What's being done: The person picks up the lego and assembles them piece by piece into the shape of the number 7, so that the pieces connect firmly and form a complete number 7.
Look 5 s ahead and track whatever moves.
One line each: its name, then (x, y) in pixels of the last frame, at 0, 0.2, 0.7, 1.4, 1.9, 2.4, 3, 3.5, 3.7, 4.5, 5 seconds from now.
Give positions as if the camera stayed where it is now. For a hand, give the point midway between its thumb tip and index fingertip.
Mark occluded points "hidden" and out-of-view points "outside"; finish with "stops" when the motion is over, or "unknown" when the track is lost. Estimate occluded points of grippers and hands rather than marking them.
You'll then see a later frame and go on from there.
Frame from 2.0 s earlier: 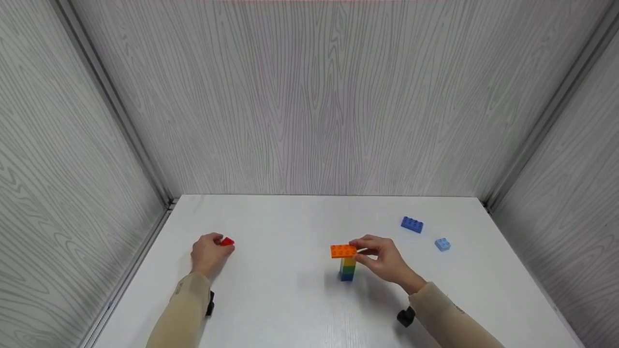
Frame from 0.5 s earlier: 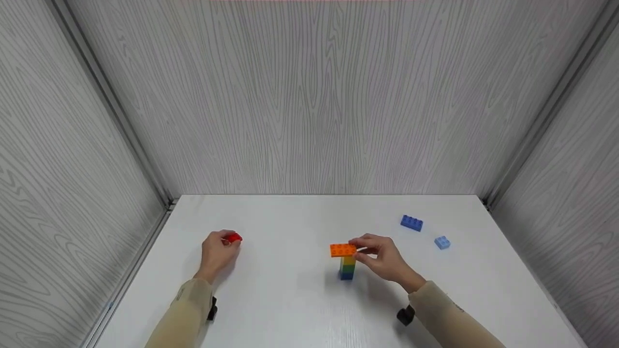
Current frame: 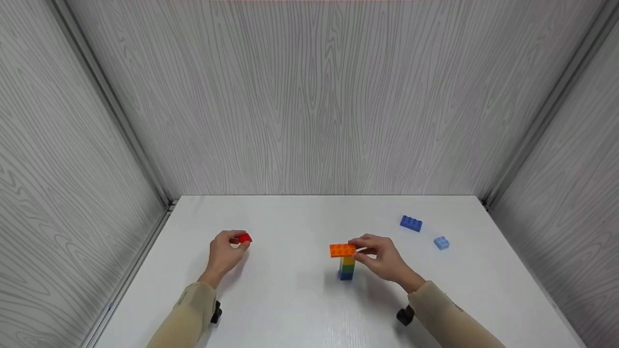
small red lego brick: (244, 238) (249, 239) (263, 238) (285, 241) (301, 243) (314, 247) (323, 249) stops
left hand: (243, 233) (248, 234) (263, 234) (285, 237) (302, 238) (316, 242) (324, 244) (329, 244) stops
right hand: (344, 244) (345, 244) (345, 244) (344, 244) (344, 244) (344, 244) (343, 243) (344, 244) (344, 243) (374, 233) (398, 225)

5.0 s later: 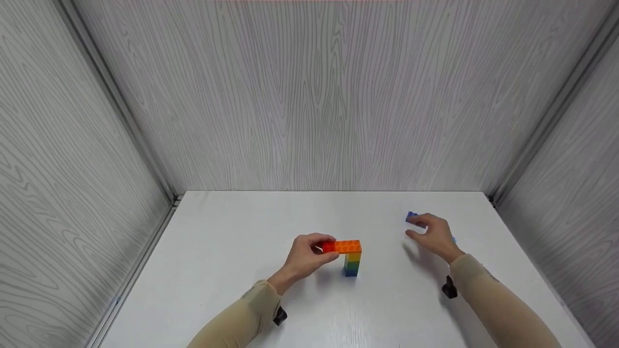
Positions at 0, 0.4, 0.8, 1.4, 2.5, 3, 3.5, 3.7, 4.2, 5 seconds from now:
long blue lego brick: (414, 218) (414, 218) (417, 219) (417, 219) (407, 214) (394, 214) (379, 221) (371, 224) (352, 234) (339, 242)
right hand: (404, 221) (416, 217) (418, 216) (417, 217) (409, 210) (395, 211) (380, 218) (372, 220) (353, 231) (340, 239)

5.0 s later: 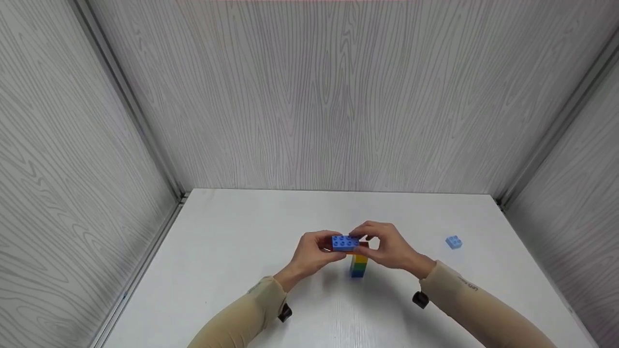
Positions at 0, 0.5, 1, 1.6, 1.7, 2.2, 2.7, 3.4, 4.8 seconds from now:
right hand: (346, 240) (348, 242) (348, 241) (349, 240) (349, 239) (349, 241) (362, 233) (412, 222) (454, 238)

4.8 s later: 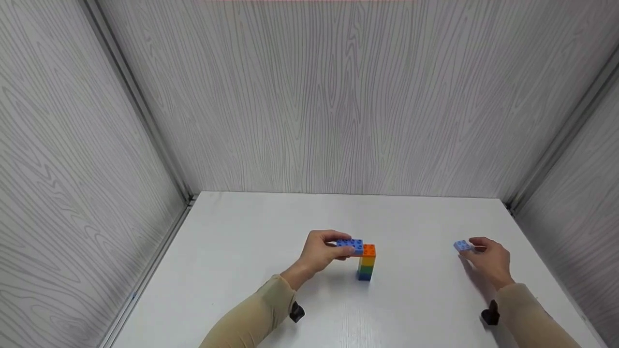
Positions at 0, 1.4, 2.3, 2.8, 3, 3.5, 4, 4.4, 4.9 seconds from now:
long blue lego brick: (350, 246) (350, 245) (350, 246) (351, 245) (351, 245) (351, 245) (352, 239) (347, 231) (347, 229)
small light blue lego brick: (462, 246) (439, 243) (388, 242) (371, 246) (371, 245) (371, 246) (371, 241) (364, 232) (364, 230)
left hand: (349, 238) (349, 238) (349, 239) (349, 238) (349, 238) (349, 237) (347, 231) (340, 223) (339, 224)
right hand: (462, 242) (435, 237) (383, 237) (365, 242) (364, 242) (364, 242) (365, 235) (362, 243) (362, 243)

